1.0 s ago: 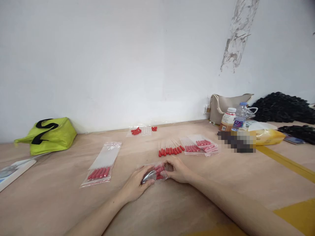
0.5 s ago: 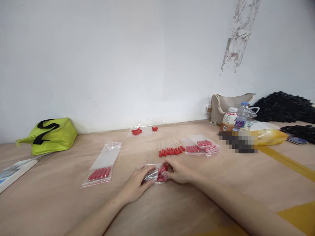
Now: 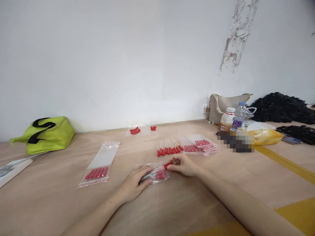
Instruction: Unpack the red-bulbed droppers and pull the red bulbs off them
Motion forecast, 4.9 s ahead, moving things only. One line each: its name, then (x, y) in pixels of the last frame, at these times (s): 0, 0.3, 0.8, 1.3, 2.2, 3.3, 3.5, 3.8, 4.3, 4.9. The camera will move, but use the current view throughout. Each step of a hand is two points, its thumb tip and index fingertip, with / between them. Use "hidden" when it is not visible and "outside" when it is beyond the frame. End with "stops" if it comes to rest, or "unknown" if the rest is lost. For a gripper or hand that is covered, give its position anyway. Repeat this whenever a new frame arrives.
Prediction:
clear zip bag: (155, 173) (154, 173) (155, 173) (154, 173) (153, 174) (152, 174) (152, 174) (151, 174) (149, 174) (148, 174)
small bunch of red-bulbed droppers: (164, 167) (182, 143) (166, 148) (166, 148) (165, 149) (165, 149) (165, 149) hidden hidden hidden
small bunch of red-bulbed droppers: (156, 176) (156, 175) (156, 175) (156, 175) (158, 174) (169, 168) (172, 168) (183, 150) (172, 147) (170, 149)
left hand: (152, 181)/(155, 169) (152, 180)/(155, 170) (152, 181)/(156, 170) (152, 181)/(156, 170) (152, 179)/(156, 168) (147, 183)/(152, 169) (145, 184)/(152, 174) (148, 180)/(151, 173) (155, 188)/(161, 174) unknown
right hand: (168, 168)/(168, 165) (185, 142)/(186, 142) (163, 148)/(163, 148) (166, 147)/(166, 146) (165, 180)/(160, 173) (172, 164)/(173, 162) (176, 166)/(176, 163) (187, 149)/(186, 147) (173, 143)/(173, 144) (168, 149)/(169, 146)

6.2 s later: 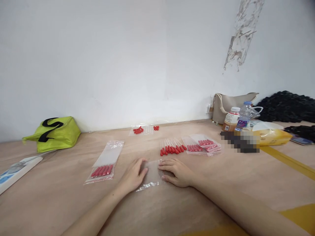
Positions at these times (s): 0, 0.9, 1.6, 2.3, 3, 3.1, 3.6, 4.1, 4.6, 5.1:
clear zip bag: (151, 176) (111, 155) (111, 150) stops
clear zip bag: (103, 168) (103, 168) (106, 168) (140, 173) (152, 172) (153, 176) stops
left hand: (147, 169)/(148, 163) (109, 160)/(106, 161) (115, 172)/(109, 168) (142, 181)/(147, 167) (159, 174)/(162, 161) (159, 169)/(166, 162) (162, 167)/(166, 168) (162, 167)/(166, 168) (163, 167)/(165, 169) (159, 166)/(161, 169)
right hand: (164, 178)/(157, 169) (168, 172)/(163, 168) (168, 173)/(164, 169) (167, 176)/(166, 173) (169, 173)/(167, 172) (169, 173)/(167, 172) (168, 172)/(167, 173) stops

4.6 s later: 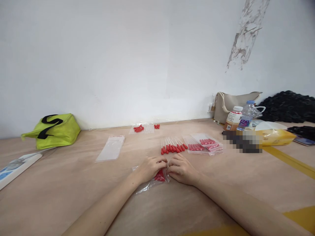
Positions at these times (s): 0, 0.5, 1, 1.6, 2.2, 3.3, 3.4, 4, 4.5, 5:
small bunch of red-bulbed droppers: hidden hidden hidden (154, 169) (154, 170) (170, 165) (176, 163) (152, 154) (157, 146) (157, 148)
left hand: (164, 166)/(166, 168) (159, 164)/(162, 168) (161, 166)/(162, 170) (155, 162)/(159, 165) (149, 179)/(152, 163) (150, 178)/(155, 166) (149, 180)/(157, 171) (156, 149)/(158, 152) (161, 142)/(160, 143) (159, 145)/(156, 144)
right hand: (168, 170)/(168, 173) (169, 168)/(168, 171) (166, 170)/(166, 173) (167, 171)/(167, 174) (162, 171)/(160, 171) (173, 162)/(175, 160) (179, 159)/(181, 157) (156, 160)/(153, 158) (176, 165)/(173, 163) (175, 166)/(173, 167)

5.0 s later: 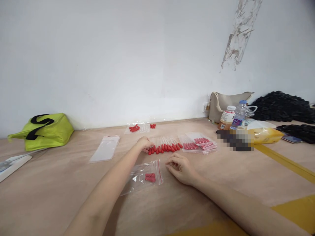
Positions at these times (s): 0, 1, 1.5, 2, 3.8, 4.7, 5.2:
clear zip bag: (143, 177) (148, 175) (147, 175) (148, 175) (147, 176) (140, 187) (97, 158)
small bunch of red-bulbed droppers: (146, 177) (148, 176) (149, 175) (154, 173) (150, 148) stops
left hand: (154, 144)/(151, 144) (148, 180)/(152, 166) (147, 179)/(151, 164) (147, 180)/(151, 164) (159, 145)/(153, 145) (139, 169)/(137, 168) (94, 153)/(88, 154)
right hand: (169, 166)/(167, 166) (157, 181)/(157, 176) (158, 181)/(155, 174) (159, 179)/(157, 175) (161, 190)/(158, 183) (164, 180)/(160, 179) (193, 139)/(193, 140)

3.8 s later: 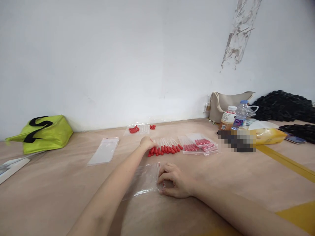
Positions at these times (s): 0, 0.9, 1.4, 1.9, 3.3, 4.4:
clear zip bag: (147, 180) (139, 191) (96, 161) (95, 164) stops
clear zip bag: (201, 141) (201, 141) (198, 141) hidden (143, 189) (166, 195)
small bunch of red-bulbed droppers: hidden hidden hidden hidden (149, 189) (159, 186)
left hand: (159, 147)/(153, 147) (139, 172)/(137, 171) (93, 155)/(87, 156) (131, 170)/(132, 167) (141, 180)/(135, 180) (155, 173)/(151, 177)
right hand: (161, 194)/(158, 186) (164, 183)/(159, 183) (194, 141)/(194, 142) unknown

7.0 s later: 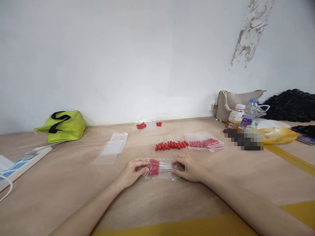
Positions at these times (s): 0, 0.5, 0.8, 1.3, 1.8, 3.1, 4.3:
small bunch of red-bulbed droppers: (158, 170) (159, 170) (159, 169) (158, 168) (155, 169) (148, 167) (127, 176)
left hand: (149, 169)/(152, 166) (152, 175)/(155, 169) (151, 172)/(152, 172) (151, 172)/(153, 171) (150, 170)/(152, 171) (145, 167)/(141, 168) (124, 180)/(123, 180)

